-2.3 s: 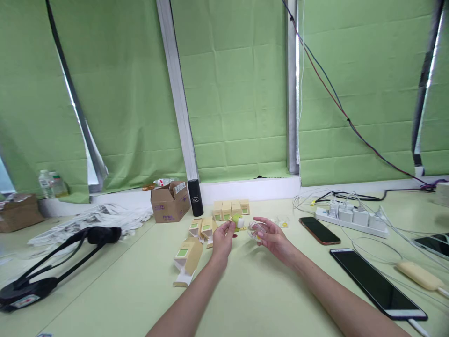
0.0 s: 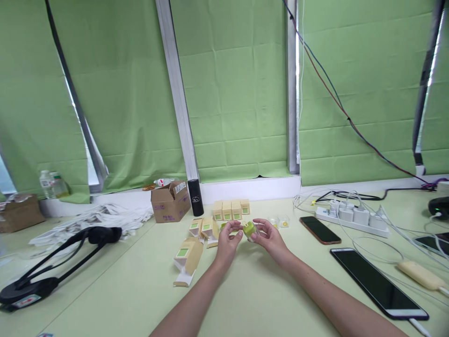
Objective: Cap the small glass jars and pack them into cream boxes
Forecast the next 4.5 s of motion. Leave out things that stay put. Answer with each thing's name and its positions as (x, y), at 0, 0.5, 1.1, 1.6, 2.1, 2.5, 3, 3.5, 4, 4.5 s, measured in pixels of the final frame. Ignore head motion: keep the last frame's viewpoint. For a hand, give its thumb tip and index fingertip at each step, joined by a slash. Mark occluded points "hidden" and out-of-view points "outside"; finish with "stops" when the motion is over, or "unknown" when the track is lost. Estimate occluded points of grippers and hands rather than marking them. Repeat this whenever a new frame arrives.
green jar lid: (248, 228) (251, 227) (251, 226) (254, 225) (251, 226) (248, 230) (248, 234) (249, 236) (249, 240) (249, 241)
small clear glass jar: (251, 235) (251, 235) (252, 232) (256, 230) (254, 233) (251, 235) (249, 241) (250, 244) (249, 248) (250, 249)
left hand: (245, 231)/(241, 225) (251, 235)/(245, 224) (247, 232)/(245, 222) (245, 230)/(244, 224) (248, 232)/(244, 223) (248, 238)/(244, 222) (240, 242)/(243, 225) (233, 235)/(236, 227) (232, 235)/(236, 228) (217, 218)/(217, 213)
right hand: (252, 234)/(254, 222) (253, 232)/(254, 221) (258, 227)/(253, 219) (262, 223)/(257, 223) (256, 231)/(256, 219) (250, 240)/(254, 219) (257, 245)/(251, 229) (253, 248)/(250, 233) (255, 253)/(251, 239) (260, 254)/(253, 233)

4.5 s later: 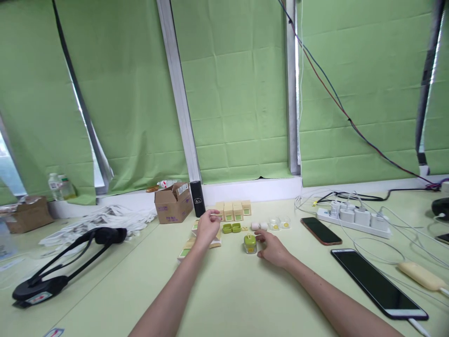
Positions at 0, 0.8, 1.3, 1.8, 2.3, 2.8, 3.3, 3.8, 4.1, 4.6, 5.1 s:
cream box with green label: (187, 251) (198, 251) (241, 211) (258, 217) (249, 234) (246, 232) (249, 231) (245, 224) (243, 222) (247, 219) (245, 224)
left hand: (219, 218)/(219, 214) (195, 252)/(191, 241) (238, 225)/(234, 222) (245, 235)/(244, 217) (233, 235)/(241, 223) (239, 234)/(240, 228) (244, 239)/(239, 223) (242, 229)/(231, 218) (239, 225)/(230, 221) (244, 233)/(241, 217) (244, 232)/(243, 220)
right hand: (261, 255)/(254, 234) (259, 243)/(256, 225) (250, 233)/(250, 224) (253, 229)/(256, 221) (262, 236)/(253, 222) (263, 235)/(251, 225) (259, 241)/(253, 220) (256, 236)/(256, 218) (256, 235)/(250, 221) (259, 228)/(254, 216) (259, 229)/(252, 217)

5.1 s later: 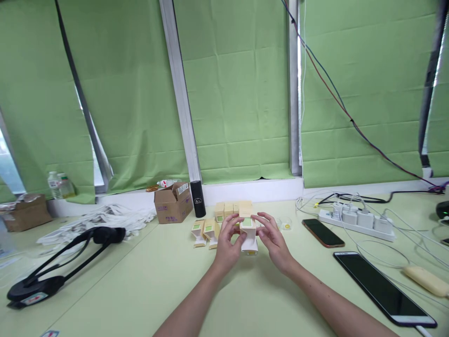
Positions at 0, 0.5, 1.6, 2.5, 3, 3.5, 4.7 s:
cream box with green label: (247, 225) (247, 226) (251, 228) (247, 224) (247, 223) (247, 223) (237, 216)
left hand: (245, 233)/(244, 221) (245, 232)/(244, 222) (256, 248)/(247, 217) (245, 233)/(242, 220) (245, 231)/(242, 221) (245, 230)/(243, 222) (240, 226)/(234, 214)
right hand: (261, 230)/(253, 218) (257, 234)/(252, 221) (259, 228)/(255, 218) (256, 234)/(251, 223) (253, 237)/(251, 223) (255, 233)/(251, 224) (251, 247)/(245, 224)

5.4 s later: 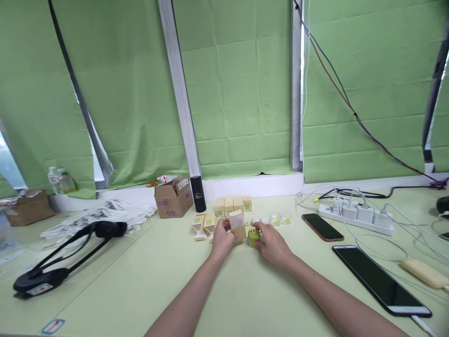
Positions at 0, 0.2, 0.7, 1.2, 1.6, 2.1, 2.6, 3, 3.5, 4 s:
green jar lid: (254, 234) (257, 233) (257, 233) (257, 233) (261, 217) (254, 218) (254, 221) (252, 229) (248, 233) (250, 235)
small clear glass jar: (253, 242) (256, 241) (257, 241) (256, 241) (258, 223) (252, 224) (252, 229) (251, 235) hidden hidden
cream box with green label: (239, 231) (241, 236) (242, 238) (243, 237) (246, 240) (250, 244) stops
left hand: (236, 236)/(232, 222) (240, 241)/(235, 226) (236, 230)/(240, 226) (237, 224)/(239, 220) (238, 227)/(239, 219) (242, 229)/(245, 220) (237, 236)/(244, 221) stops
right hand: (259, 243)/(254, 229) (261, 241)/(257, 228) (263, 241)/(257, 228) (263, 240)/(257, 228) (264, 222)/(264, 213) (256, 226)/(261, 213) (259, 228)/(260, 215) (259, 238)/(253, 224) (255, 235)/(252, 233) (254, 231)/(252, 235)

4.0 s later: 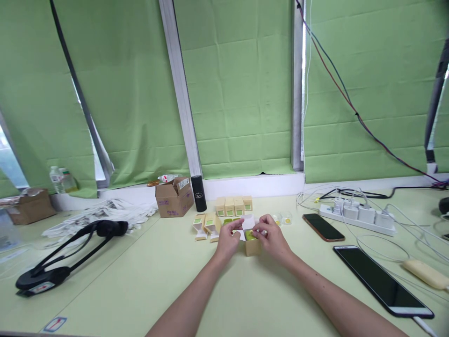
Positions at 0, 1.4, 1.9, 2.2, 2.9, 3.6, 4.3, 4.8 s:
left hand: (237, 236)/(244, 220) (240, 234)/(244, 220) (247, 231)/(244, 222) (246, 234)/(244, 223) (246, 234)/(244, 223) (245, 234)/(244, 227) (242, 233)/(245, 231) (245, 237)/(249, 237)
right hand: (255, 231)/(252, 234) (264, 222)/(262, 221) (261, 225)/(262, 223) (260, 227)/(261, 223) (254, 232)/(256, 226) (254, 232)/(255, 226) (257, 231)/(256, 233) (257, 235)/(256, 237)

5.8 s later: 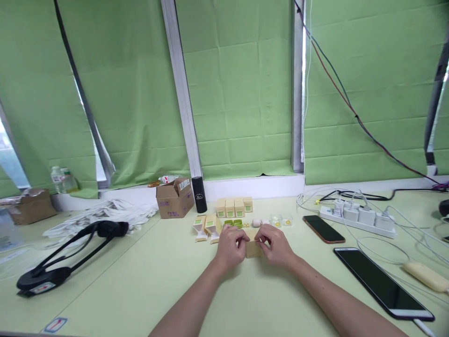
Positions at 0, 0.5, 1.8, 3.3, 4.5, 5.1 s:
cream box with green label: (253, 247) (251, 241) (255, 237) (250, 207) stops
left hand: (243, 242)/(250, 245) (237, 237)/(244, 240) (237, 239)/(240, 242) (242, 241)/(246, 242) (226, 226)/(230, 224) (235, 229)/(240, 214)
right hand: (262, 244)/(259, 244) (265, 237)/(264, 231) (271, 244)/(267, 232) (257, 215)/(254, 214) (256, 248)/(252, 245) (255, 248)/(251, 244)

